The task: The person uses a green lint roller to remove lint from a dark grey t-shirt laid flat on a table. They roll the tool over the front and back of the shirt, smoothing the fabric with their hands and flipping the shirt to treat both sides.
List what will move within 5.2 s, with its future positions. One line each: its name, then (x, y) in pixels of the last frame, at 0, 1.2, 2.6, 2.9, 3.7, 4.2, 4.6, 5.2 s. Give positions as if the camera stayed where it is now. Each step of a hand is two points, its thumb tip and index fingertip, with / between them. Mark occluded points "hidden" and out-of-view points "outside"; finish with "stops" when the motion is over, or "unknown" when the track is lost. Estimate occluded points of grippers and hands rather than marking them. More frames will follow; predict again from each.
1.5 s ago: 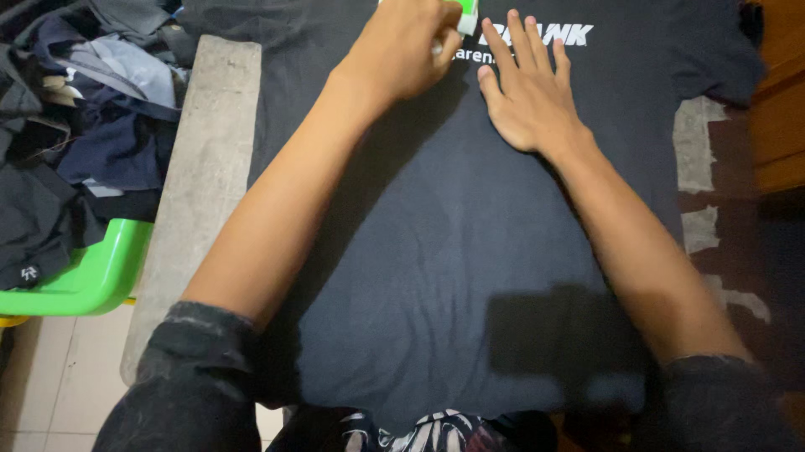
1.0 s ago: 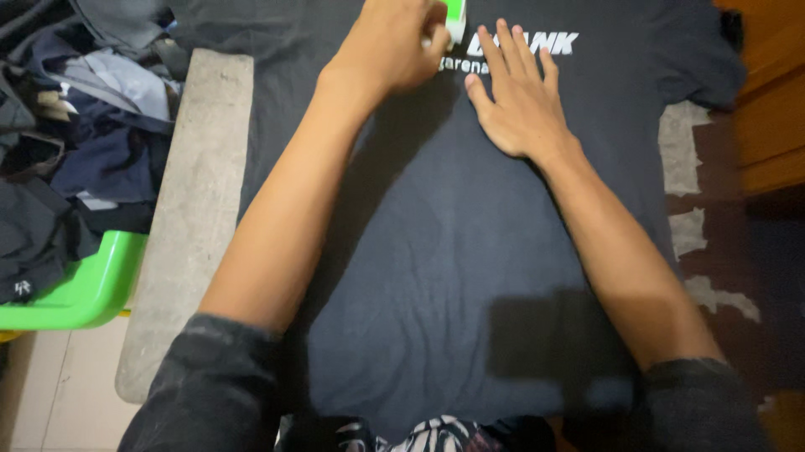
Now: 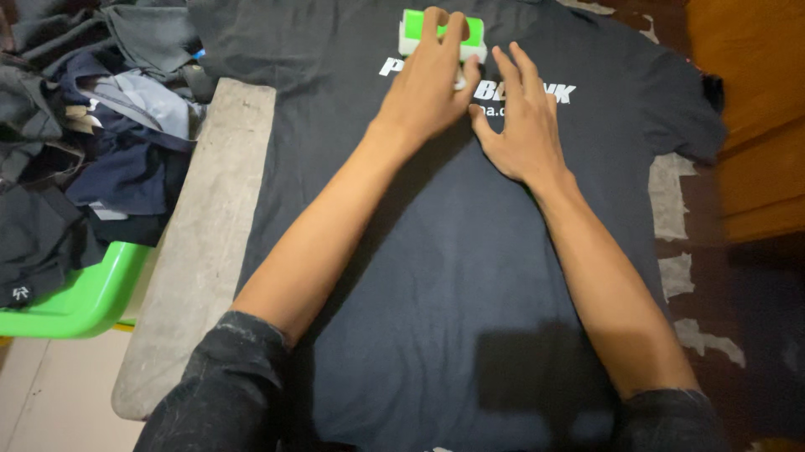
green lint roller with white handle: (443, 38) (480, 61) (476, 69) (476, 69) (470, 104) (472, 136) (470, 145) (477, 209)
left hand: (473, 60)/(461, 23) (424, 86)/(419, 61) (423, 89)/(417, 63) (423, 89)/(419, 60) (423, 105)/(416, 70) unknown
right hand: (473, 116)/(498, 52) (474, 80)/(487, 74) (492, 75)/(485, 75) (491, 95)/(475, 86) (485, 103)/(490, 102) (490, 132)/(491, 128) (488, 147)/(491, 146) (483, 227)/(480, 216)

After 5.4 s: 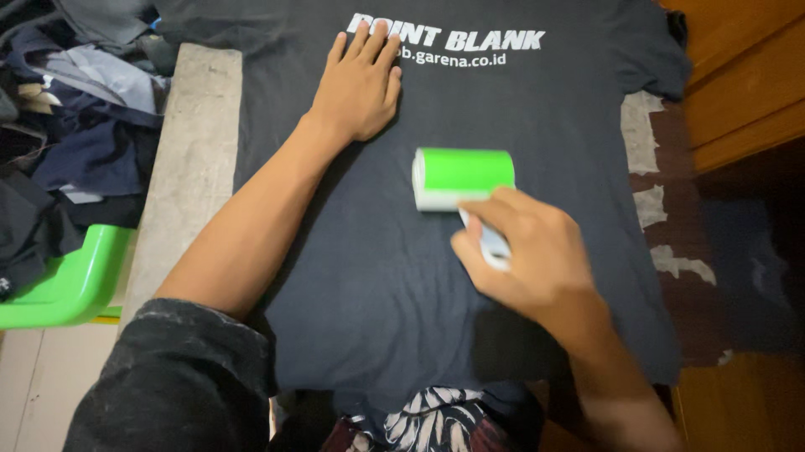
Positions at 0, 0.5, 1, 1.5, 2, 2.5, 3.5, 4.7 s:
green lint roller with white handle: (465, 187) (465, 275) (472, 341) (529, 368) (532, 348) (540, 255) (543, 211) (532, 145)
left hand: (396, 75)/(393, 38) (376, 151)/(379, 109) (369, 273)/(372, 212) (373, 432)/(354, 401) (462, 378)/(461, 298) (508, 408)/(506, 381) (476, 295)/(470, 238) (468, 141)/(467, 89)
right hand: (465, 226)/(462, 207) (477, 332)/(471, 297) (491, 413)/(478, 358) (578, 425)/(561, 406) (565, 400)/(561, 372) (557, 300)/(555, 279) (549, 238)/(553, 223) (571, 143)/(574, 142)

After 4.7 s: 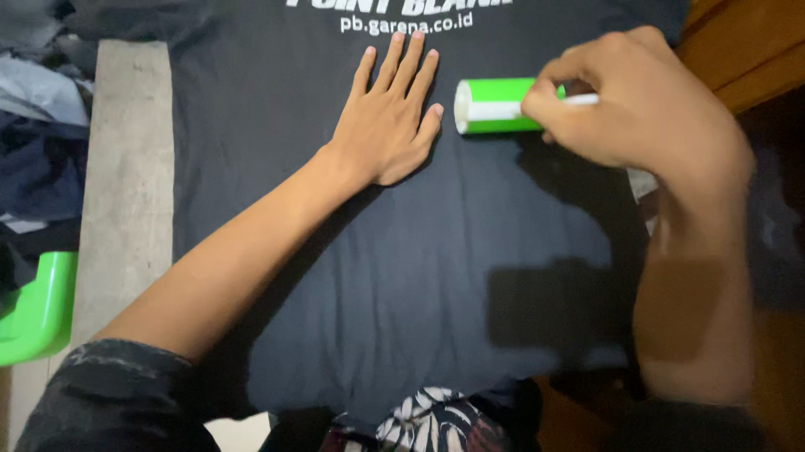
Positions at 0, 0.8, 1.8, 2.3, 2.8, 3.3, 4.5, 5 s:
green lint roller with white handle: (506, 107) outside outside outside outside outside outside outside
left hand: (437, 110)/(429, 49) outside outside outside outside outside outside outside
right hand: (549, 100)/(553, 98) outside outside outside outside outside outside outside

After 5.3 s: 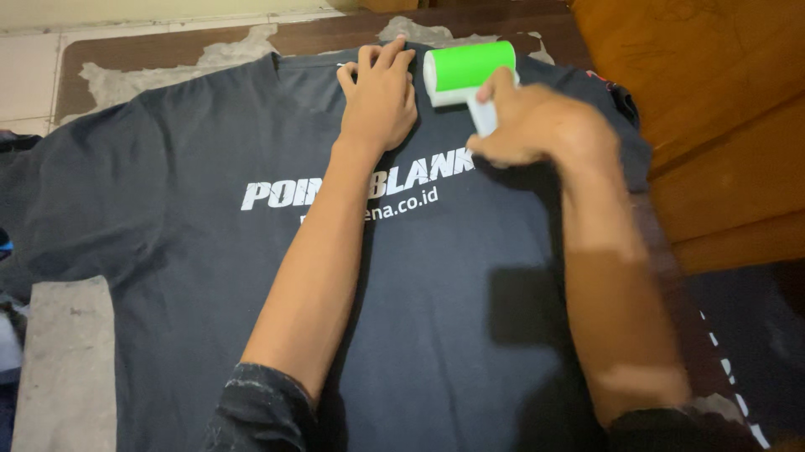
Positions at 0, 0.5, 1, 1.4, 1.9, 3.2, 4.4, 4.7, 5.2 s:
green lint roller with white handle: (472, 79) (460, 43) (466, 66) (470, 88) (465, 73) (501, 290) outside outside outside
left hand: (407, 86)/(409, 54) (409, 82)/(407, 54) (410, 83)/(408, 54) (412, 83)/(412, 53) (418, 92)/(417, 65) (433, 280)/(419, 228) (472, 447)/(460, 378) outside/(518, 448) outside
right hand: (474, 149)/(490, 86) (473, 44)/(479, 35) (477, 54)/(492, 44) (492, 69)/(503, 64) (481, 80)/(489, 70) (538, 309)/(541, 287) outside outside outside

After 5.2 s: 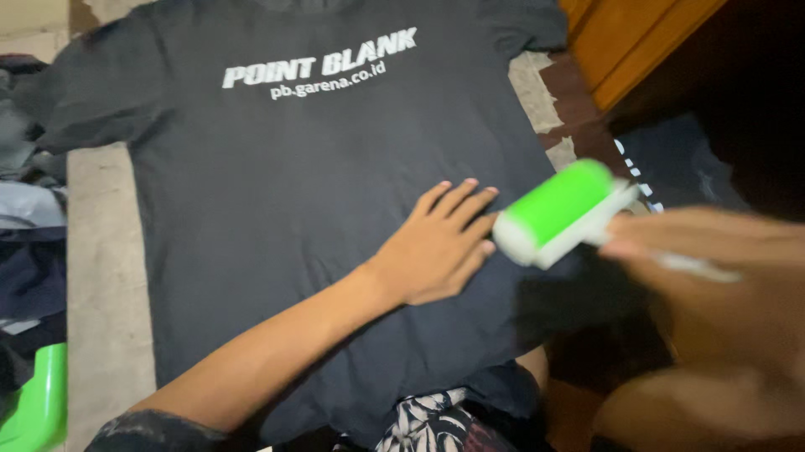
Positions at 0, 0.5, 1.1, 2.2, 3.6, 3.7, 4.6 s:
green lint roller with white handle: (566, 218) (580, 185) (566, 181) (531, 175) (499, 112) (494, 71) (484, 69)
left hand: (488, 250)/(497, 215) (599, 331)/(611, 307) (617, 318)/(638, 267) (562, 339)/(588, 300) (429, 117)/(422, 72) (431, 95)/(422, 49) (422, 89)/(417, 46)
right hand: (631, 313)/(620, 259) (643, 245)/(637, 216) (620, 238)/(617, 216) (559, 224)/(552, 208) (518, 124)/(524, 111) (496, 91)/(503, 79) (494, 83)/(498, 71)

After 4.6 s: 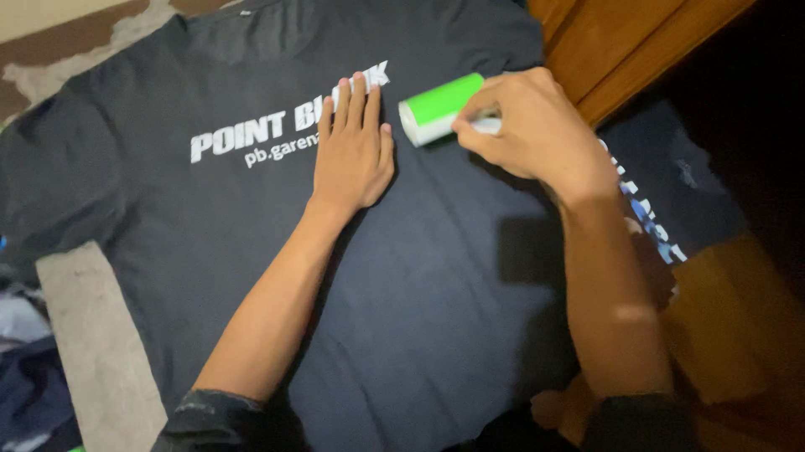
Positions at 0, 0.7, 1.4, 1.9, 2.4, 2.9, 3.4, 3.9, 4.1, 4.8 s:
green lint roller with white handle: (447, 113) (483, 221) (551, 379) (555, 403) (487, 349) (449, 293) (433, 247) (422, 227) (432, 250) (360, 116)
left hand: (386, 130)/(371, 86) (400, 163)/(393, 123) (423, 305)/(407, 251) (426, 367)/(411, 308) (403, 350)/(388, 301) (407, 346)/(388, 292) (388, 296)/(387, 271) (356, 260)/(351, 234) (363, 251)/(339, 206) (339, 167)/(307, 117)
right hand: (459, 128)/(462, 111) (490, 258)/(496, 247) (579, 415)/(573, 388) outside/(586, 425) (497, 402)/(498, 374) (461, 334)/(466, 317) (449, 282)/(450, 263) (427, 262)/(431, 242) (454, 262)/(456, 243) (368, 130)/(374, 118)

